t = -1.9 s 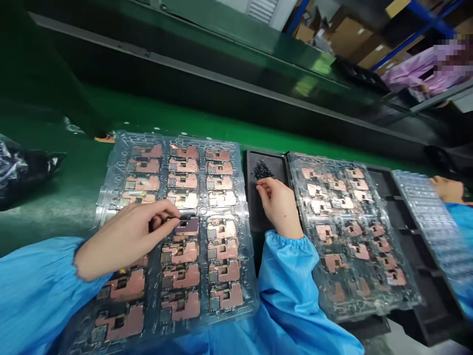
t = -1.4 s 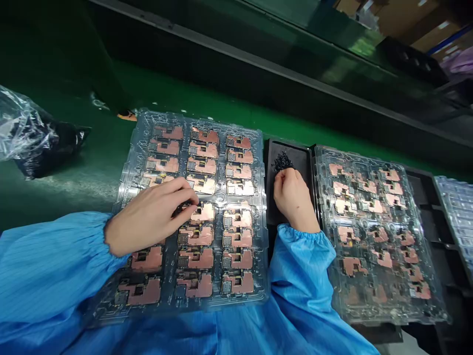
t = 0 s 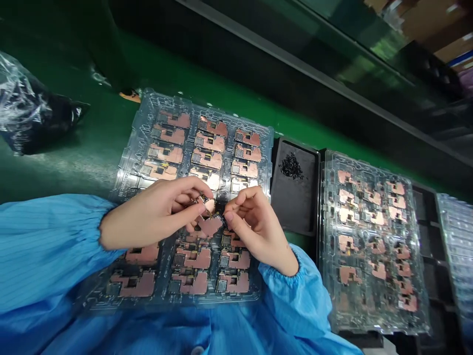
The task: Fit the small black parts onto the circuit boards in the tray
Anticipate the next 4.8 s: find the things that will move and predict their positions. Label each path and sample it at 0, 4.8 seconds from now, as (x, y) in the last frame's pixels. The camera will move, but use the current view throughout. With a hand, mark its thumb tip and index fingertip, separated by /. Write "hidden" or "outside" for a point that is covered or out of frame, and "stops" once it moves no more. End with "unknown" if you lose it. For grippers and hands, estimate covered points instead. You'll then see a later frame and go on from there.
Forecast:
right hand: (229, 212)/(236, 206) (294, 179)/(299, 182)

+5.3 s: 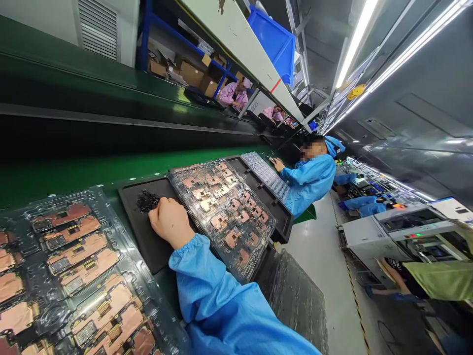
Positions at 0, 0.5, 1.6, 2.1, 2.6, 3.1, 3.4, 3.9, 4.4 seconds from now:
right hand: (153, 209)/(158, 210) (114, 231)/(117, 240) outside outside outside outside outside outside outside

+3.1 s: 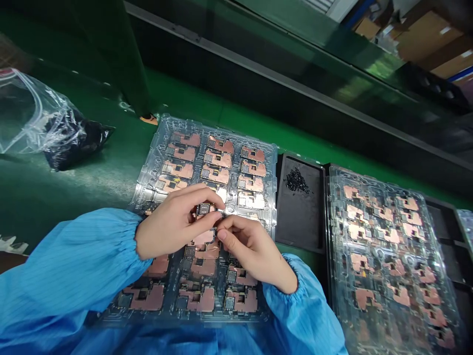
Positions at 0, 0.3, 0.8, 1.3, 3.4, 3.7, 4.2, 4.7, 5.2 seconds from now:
copper-shielded circuit board: (205, 223) (205, 225) (206, 224) (205, 227) hidden hidden hidden hidden (199, 276)
copper-shielded circuit board: (197, 298) (197, 298) (197, 298) (197, 298) hidden hidden hidden (219, 222) (211, 217)
right hand: (218, 230)/(217, 239) (216, 233)/(217, 240) (222, 230)/(218, 238) (221, 230)/(218, 240) (297, 200)/(300, 205) unknown

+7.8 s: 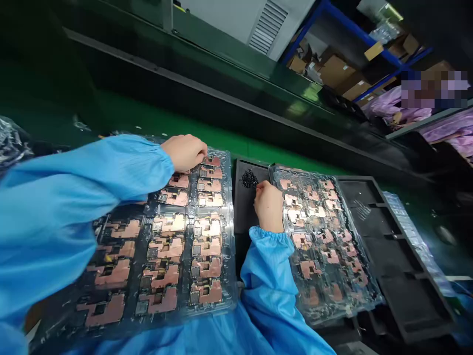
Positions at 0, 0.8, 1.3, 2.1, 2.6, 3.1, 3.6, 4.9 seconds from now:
copper-shielded circuit board: (209, 160) (179, 159) (149, 193) (168, 223) (166, 225) (171, 223) (170, 222) (185, 224)
left hand: (202, 158)/(203, 161) (188, 154)/(187, 151) (151, 180)/(155, 170) (164, 205)/(178, 195) unknown
right hand: (259, 190)/(255, 189) (267, 196)/(260, 191) (259, 191)/(257, 192) (172, 212)/(179, 221) (172, 220)/(174, 224) (179, 217)/(179, 222) (177, 215)/(176, 220) (206, 208)/(198, 214)

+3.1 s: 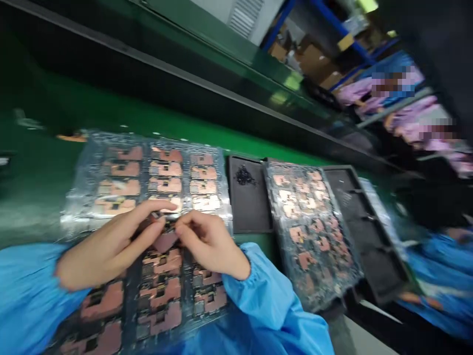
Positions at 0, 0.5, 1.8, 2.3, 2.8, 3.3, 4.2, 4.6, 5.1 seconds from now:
copper-shielded circuit board: (166, 235) (164, 234) (182, 235) (183, 239) (190, 245) (190, 227) (201, 157) stops
copper-shielded circuit board: (203, 173) (203, 173) (203, 173) (203, 173) (203, 173) (203, 173) (203, 173) (204, 172) (189, 212)
left hand: (163, 224)/(175, 206) (160, 220)/(173, 207) (183, 215)/(184, 218) (169, 228)/(180, 230) (166, 246)/(187, 239) (183, 221)/(186, 220) (199, 150)/(196, 151) (207, 175)/(198, 171) (192, 195)/(201, 187)
right hand: (175, 230)/(176, 234) (172, 228)/(172, 233) (205, 217)/(196, 224) (201, 231)/(197, 229) (203, 247)/(205, 243) (208, 229)/(209, 221) (249, 183)/(247, 185) (248, 183)/(245, 185) (211, 207)/(208, 210)

